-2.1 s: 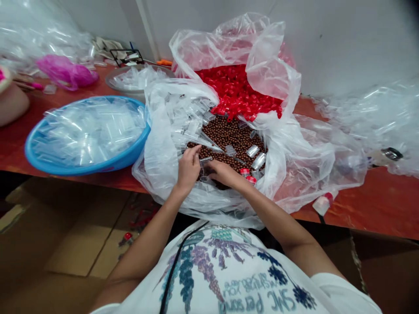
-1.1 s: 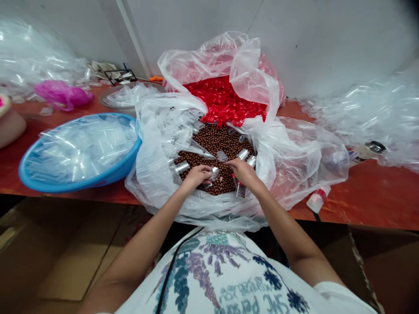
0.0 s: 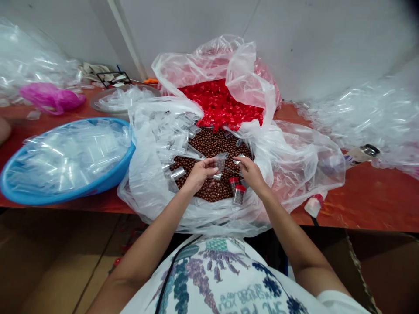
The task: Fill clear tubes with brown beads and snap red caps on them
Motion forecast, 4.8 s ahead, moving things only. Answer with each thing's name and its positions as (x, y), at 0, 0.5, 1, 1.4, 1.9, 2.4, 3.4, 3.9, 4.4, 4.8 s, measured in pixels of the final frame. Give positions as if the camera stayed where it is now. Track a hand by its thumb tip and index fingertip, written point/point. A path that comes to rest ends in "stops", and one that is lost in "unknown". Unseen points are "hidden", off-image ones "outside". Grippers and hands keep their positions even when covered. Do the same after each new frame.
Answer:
clear plastic tube: (220, 164) (208, 167) (213, 170) (213, 172) (212, 173) (210, 173) (199, 170) (209, 181) (211, 184) (211, 190)
red cap: hidden hidden hidden hidden hidden hidden (211, 141) (204, 167) (208, 171) (213, 173)
left hand: (220, 171)/(220, 160) (207, 173)/(207, 162) (211, 175)/(213, 164) (211, 176)/(212, 165) (209, 178)/(210, 168) (207, 178)/(208, 168) (198, 168)/(200, 160) (212, 179)/(215, 172) (203, 171)/(213, 175) (209, 170)/(221, 174)
right hand: (240, 164)/(232, 159) (222, 170)/(219, 168) (217, 159)/(215, 160) (224, 173)/(220, 173) (212, 165)/(211, 165) (210, 168)/(212, 167) (210, 138)/(206, 139) (210, 170)/(207, 167) (210, 190)/(211, 169) (210, 198)/(210, 178)

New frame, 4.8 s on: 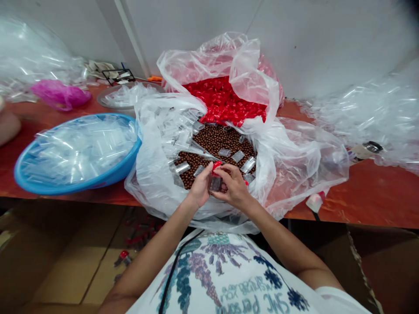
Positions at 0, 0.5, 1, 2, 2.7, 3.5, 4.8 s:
clear plastic tube: (215, 182) (217, 185) (242, 186) hidden hidden (245, 191) (245, 191)
red cap: (217, 167) (218, 176) (244, 176) hidden hidden (246, 183) (246, 183)
clear plastic tube: (199, 171) (199, 171) (201, 167) (213, 169) (216, 181) (223, 176) (204, 166)
left hand: (214, 163)/(224, 167) (217, 169)/(225, 167) (208, 168)/(208, 165) (216, 172)/(216, 166) (220, 179)/(215, 177) (220, 174)/(221, 173) (209, 166)/(210, 159)
right hand: (214, 190)/(214, 171) (215, 192)/(217, 170) (241, 193)/(244, 174) (226, 177)/(216, 171) (235, 173)/(226, 172) (238, 164)/(230, 162) (220, 120)/(219, 115)

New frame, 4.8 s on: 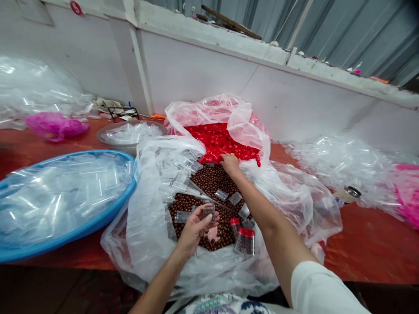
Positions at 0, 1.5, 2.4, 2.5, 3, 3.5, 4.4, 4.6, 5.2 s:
clear plastic tube: (208, 215) (219, 229) (221, 239) (221, 241) (243, 245) (245, 251) stops
red cap: hidden (217, 214) (220, 225) (221, 227) (239, 236) (242, 240) stops
clear plastic tube: (183, 216) (183, 216) (183, 216) (183, 216) (183, 216) (208, 223) (225, 201) (225, 203) (214, 216)
left hand: (213, 216)/(212, 206) (228, 231)/(228, 227) (223, 222)/(233, 225) (225, 223)/(233, 230) (215, 219)/(214, 213) (207, 220)/(208, 213) (223, 206)/(216, 200) (224, 206)/(217, 198) (213, 220)/(211, 211)
right hand: (221, 162)/(220, 157) (231, 225)/(225, 217) (224, 251)/(227, 219) (224, 252)/(225, 222) (246, 267)/(241, 232) (260, 270)/(247, 231) (250, 227)/(238, 217) (247, 217)/(236, 208) (227, 208)/(222, 207)

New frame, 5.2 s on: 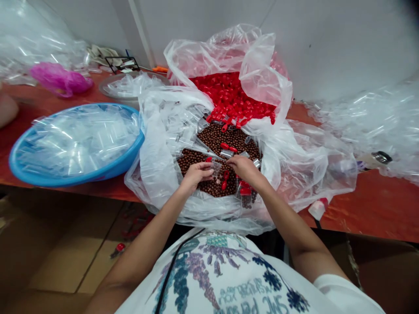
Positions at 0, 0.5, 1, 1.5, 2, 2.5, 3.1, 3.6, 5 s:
clear plastic tube: (215, 167) (210, 168) (218, 173) (220, 174) (211, 167) (208, 171) (222, 180) (224, 182) (219, 194)
red cap: (225, 181) (225, 181) (225, 181) (225, 181) (219, 185) (221, 186) (226, 168) (224, 173) (221, 184)
left hand: (215, 172)/(214, 165) (211, 173)/(209, 164) (218, 177)/(217, 168) (219, 178)/(218, 168) (211, 174)/(209, 163) (208, 175)/(207, 164) (221, 183)/(221, 173) (221, 184)/(221, 175) (219, 172)/(225, 184)
right hand: (230, 164)/(225, 163) (218, 173)/(216, 172) (221, 166)/(215, 165) (222, 162)/(218, 161) (225, 185)/(218, 183) (228, 184)/(222, 182) (231, 174)/(227, 164) (229, 180)/(224, 171) (218, 198)/(220, 176)

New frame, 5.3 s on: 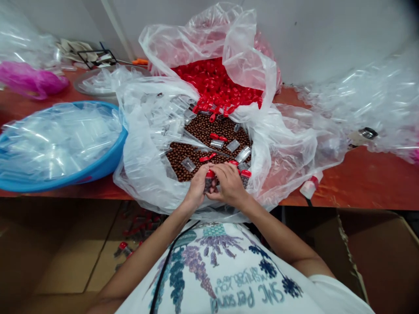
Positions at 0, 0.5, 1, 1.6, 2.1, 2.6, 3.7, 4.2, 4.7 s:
clear plastic tube: (209, 183) (224, 177) (228, 175) (220, 175) (97, 257) hidden hidden hidden hidden
red cap: (209, 174) (224, 172) (227, 166) (220, 165) (101, 232) hidden hidden hidden hidden
clear plastic tube: (188, 164) (188, 164) (188, 164) (188, 164) (188, 164) (188, 164) (188, 164) (191, 175) (221, 169)
red-capped tube of beads: hidden (235, 167) (238, 166) (229, 161) (108, 223) hidden hidden hidden hidden
red-capped tube of beads: hidden (245, 177) (242, 175) (232, 171) (122, 241) hidden hidden hidden hidden
left hand: (209, 165)/(216, 166) (238, 184)/(229, 174) (238, 180)/(237, 167) (235, 181)/(228, 158) (118, 241)/(109, 216) (120, 218)/(123, 216) (188, 168)/(187, 153) (190, 176)/(192, 175) (223, 170)/(222, 169)
right hand: (209, 189)/(207, 168) (246, 185)/(248, 169) (236, 184)/(240, 164) (224, 187)/(232, 158) (132, 271)/(114, 225) (164, 222)/(150, 220) (205, 221)/(188, 212) (204, 228)/(191, 225) (238, 190)/(228, 185)

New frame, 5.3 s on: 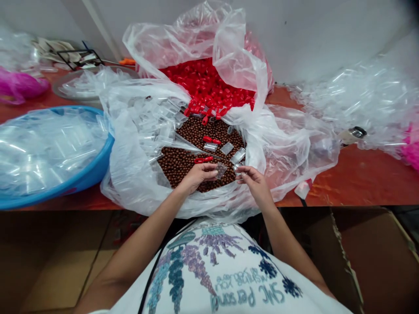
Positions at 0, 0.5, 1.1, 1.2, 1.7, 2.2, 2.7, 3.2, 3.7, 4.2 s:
clear plastic tube: (220, 170) (202, 169) (185, 172) (185, 173) (196, 174) (198, 178) (197, 178) (195, 180) (199, 183) (205, 186)
red cap: (204, 160) (204, 160) (201, 162) (203, 158) (202, 164) (204, 167) (200, 166) (203, 169) (202, 171) (206, 177)
left hand: (220, 173)/(220, 167) (202, 177)/(204, 165) (187, 172)/(184, 167) (189, 174)/(187, 167) (198, 177)/(199, 166) (200, 179)/(201, 168) (199, 177)/(199, 167) (192, 167)/(201, 163) (191, 164)/(209, 165) (203, 170)/(209, 165)
right hand: (243, 173)/(238, 169) (216, 166)/(208, 162) (200, 165)/(198, 162) (199, 163)/(198, 158) (206, 169)/(200, 159) (205, 174)/(201, 167) (197, 187)/(199, 165) (203, 186)/(211, 177) (199, 195)/(201, 168) (203, 193)/(202, 171)

